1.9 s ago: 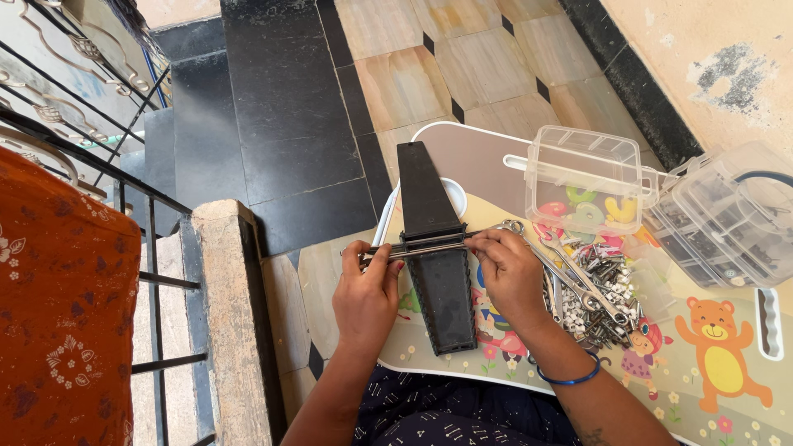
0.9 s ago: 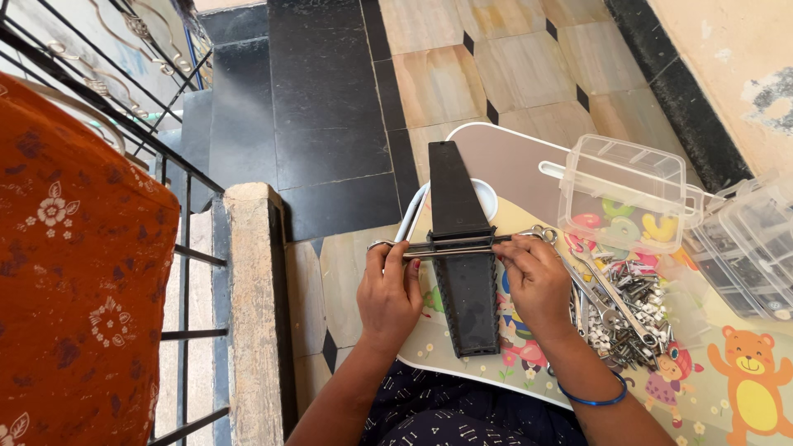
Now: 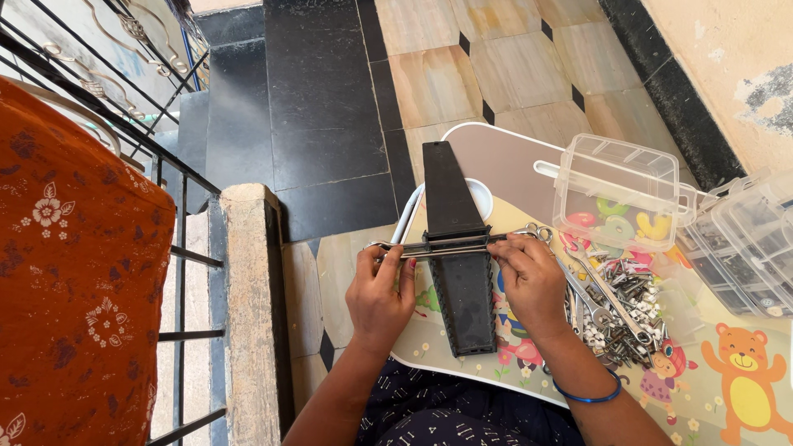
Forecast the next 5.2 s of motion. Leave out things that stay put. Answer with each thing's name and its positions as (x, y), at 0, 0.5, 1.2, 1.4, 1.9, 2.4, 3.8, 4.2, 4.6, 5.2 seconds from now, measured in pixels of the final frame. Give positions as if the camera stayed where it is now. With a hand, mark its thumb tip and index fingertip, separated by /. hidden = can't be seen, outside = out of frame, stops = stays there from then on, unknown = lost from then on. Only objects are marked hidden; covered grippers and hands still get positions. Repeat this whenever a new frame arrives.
left hand: (411, 261)/(398, 246) (406, 257)/(394, 251) (408, 260)/(396, 250) (410, 262)/(398, 254) (409, 263)/(399, 262) (391, 257)/(373, 237) (410, 264)/(369, 231) (554, 353)/(558, 330) (592, 380)/(619, 370) (591, 327)/(573, 288)
right hand: (500, 255)/(493, 246) (498, 256)/(492, 249) (500, 256)/(492, 249) (502, 256)/(500, 252) (504, 260)/(497, 255) (535, 253)/(536, 231) (575, 312)/(598, 262) (709, 390)/(729, 365) (694, 396)/(703, 378) (625, 400)/(628, 383)

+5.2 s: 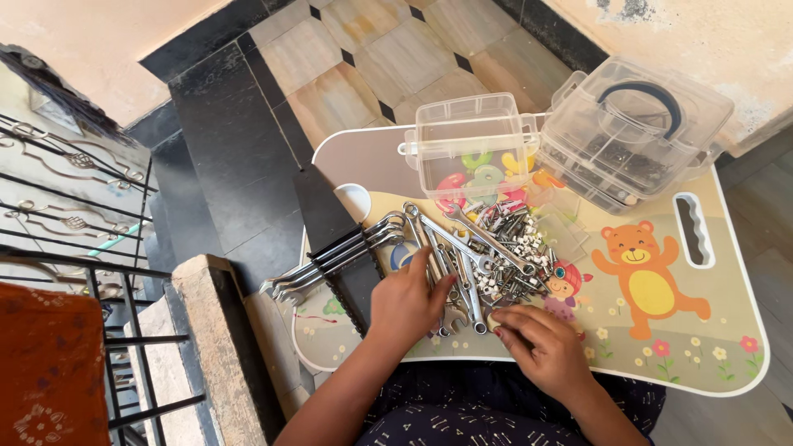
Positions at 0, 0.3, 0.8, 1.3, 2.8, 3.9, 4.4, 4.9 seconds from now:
steel combination wrench: (423, 245) (430, 254) (428, 259) (412, 262) (412, 352) (398, 248) (399, 270) (409, 334)
left hand: (449, 277)/(425, 248) (444, 256)/(420, 235) (431, 251)/(416, 227) (400, 260)/(394, 234) (354, 366)/(373, 356) (329, 321)/(313, 301) (331, 329)/(308, 294) (333, 324)/(332, 315)
right hand: (499, 333)/(496, 316) (502, 335)/(499, 317) (500, 335)/(497, 318) (530, 319)/(524, 305) (452, 350)/(445, 324) (422, 284)/(414, 296) (432, 316)/(424, 304) (481, 370)/(464, 332)

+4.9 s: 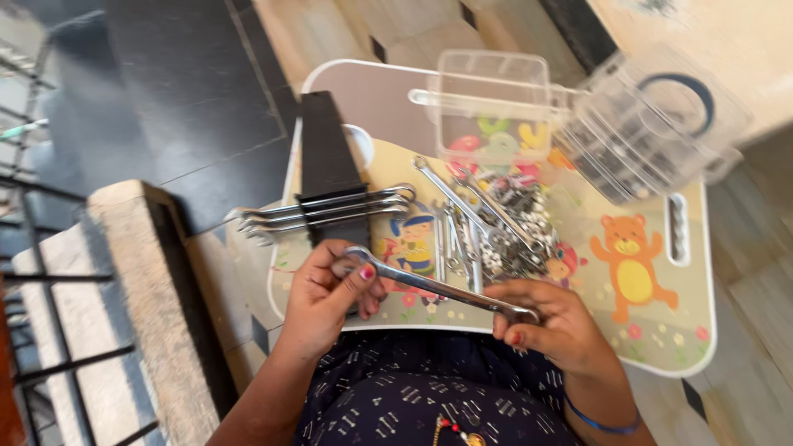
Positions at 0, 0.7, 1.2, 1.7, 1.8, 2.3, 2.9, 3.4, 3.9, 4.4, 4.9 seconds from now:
steel combination wrench: (440, 289) (405, 271) (350, 211) (341, 219) (352, 228) (415, 227) (414, 240) (421, 238) (468, 216) (473, 223) (473, 224)
left hand: (364, 269)/(363, 259) (337, 287)/(328, 273) (283, 223)/(263, 203) (279, 225)/(262, 206) (285, 223)/(266, 202) (320, 223)/(302, 230) (313, 225)/(307, 232) (315, 229)/(312, 228) (329, 232)/(306, 230) (315, 223)/(311, 231) (314, 222)/(317, 229)
right hand: (515, 330)/(494, 293) (477, 268)/(479, 250) (432, 214)/(435, 199) (415, 225)/(409, 206) (412, 242)/(410, 230) (449, 257)/(442, 254) (447, 269)/(439, 265) (453, 270)/(444, 263) (497, 261)/(488, 253) (499, 267)/(491, 260) (503, 269)/(493, 261)

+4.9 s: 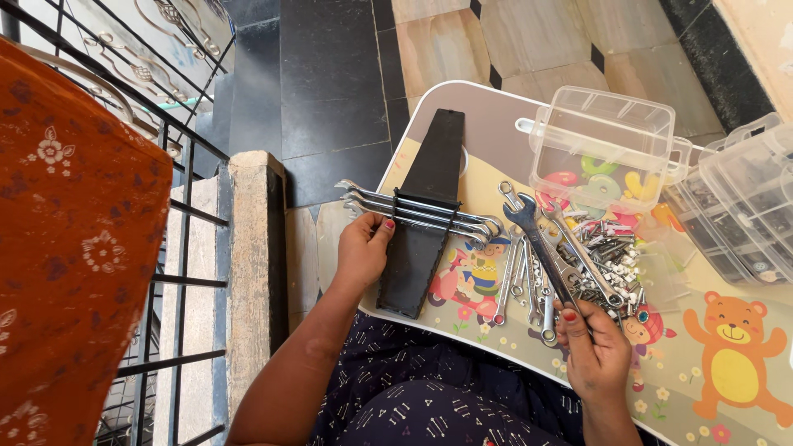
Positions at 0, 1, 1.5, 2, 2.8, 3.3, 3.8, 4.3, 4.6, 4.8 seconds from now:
black plastic wrench holder: (424, 211) (443, 214) stops
steel combination wrench: (418, 222) (436, 225) (442, 223) stops
steel combination wrench: (548, 261) (555, 264) (513, 292) (462, 273) (444, 229) stops
left hand: (392, 222)/(393, 229) (417, 244)/(409, 233) (428, 284)/(417, 232) (399, 265)/(398, 248) (385, 220)/(375, 202) (382, 219)/(376, 202) (381, 213)/(371, 211) (381, 217)/(370, 220) stops
right hand: (571, 316)/(562, 305) (571, 319)/(563, 308) (555, 332)/(551, 327) (532, 300)/(527, 278) (500, 240)/(506, 229) stops

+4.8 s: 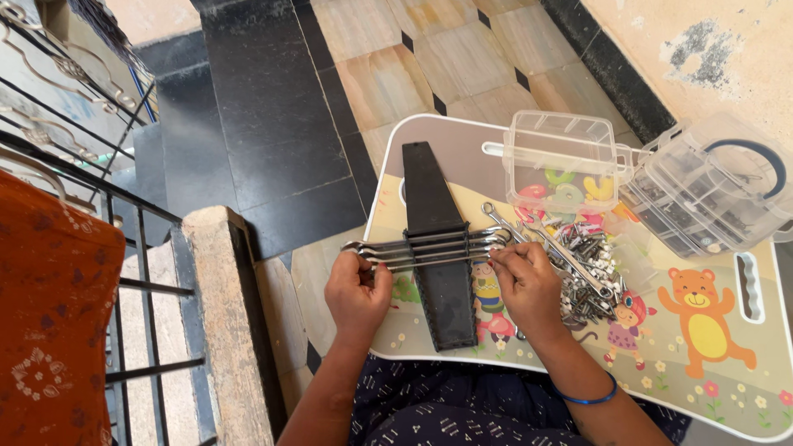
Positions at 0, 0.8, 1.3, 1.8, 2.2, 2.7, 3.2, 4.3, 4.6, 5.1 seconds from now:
steel combination wrench: (512, 230) (512, 230) (512, 230) (512, 230) (512, 230) (512, 230) (512, 230) (512, 230) (512, 230) (522, 246)
left hand: (381, 264)/(368, 271) (383, 265)/(377, 284) (384, 269)/(373, 281) (383, 263)/(354, 246) (358, 267)/(339, 235) (360, 260)/(340, 233) (420, 276)/(402, 250) outside (641, 300)/(664, 288) (588, 298)/(597, 285)
right hand: (495, 261)/(493, 252) (494, 266)/(493, 258) (494, 269)/(494, 259) (506, 264)/(521, 232) (498, 262)/(512, 228) (530, 254)/(548, 223) (648, 306)/(666, 290) (657, 324)/(665, 312) stops

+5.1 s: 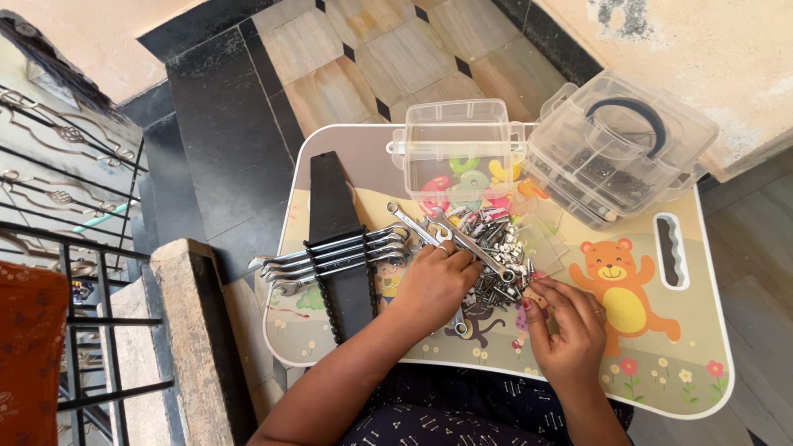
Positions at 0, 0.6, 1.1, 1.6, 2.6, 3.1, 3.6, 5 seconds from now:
steel combination wrench: (424, 234) (423, 240) (398, 228) (424, 273) (418, 320) (412, 309) (427, 319) (394, 309)
left hand: (463, 280)/(475, 265) (465, 290)/(465, 284) (367, 235)/(359, 224) (350, 248)/(346, 232) (391, 349)/(406, 339) (332, 322)/(344, 312) (326, 342)/(345, 325) (314, 295)/(327, 287)
right hand: (529, 300)/(537, 285) (526, 301)/(534, 285) (525, 302)/(532, 290) (504, 325)/(499, 292) (434, 336)/(443, 295) (463, 316)/(454, 298) (474, 318)/(471, 287) (417, 341)/(413, 314)

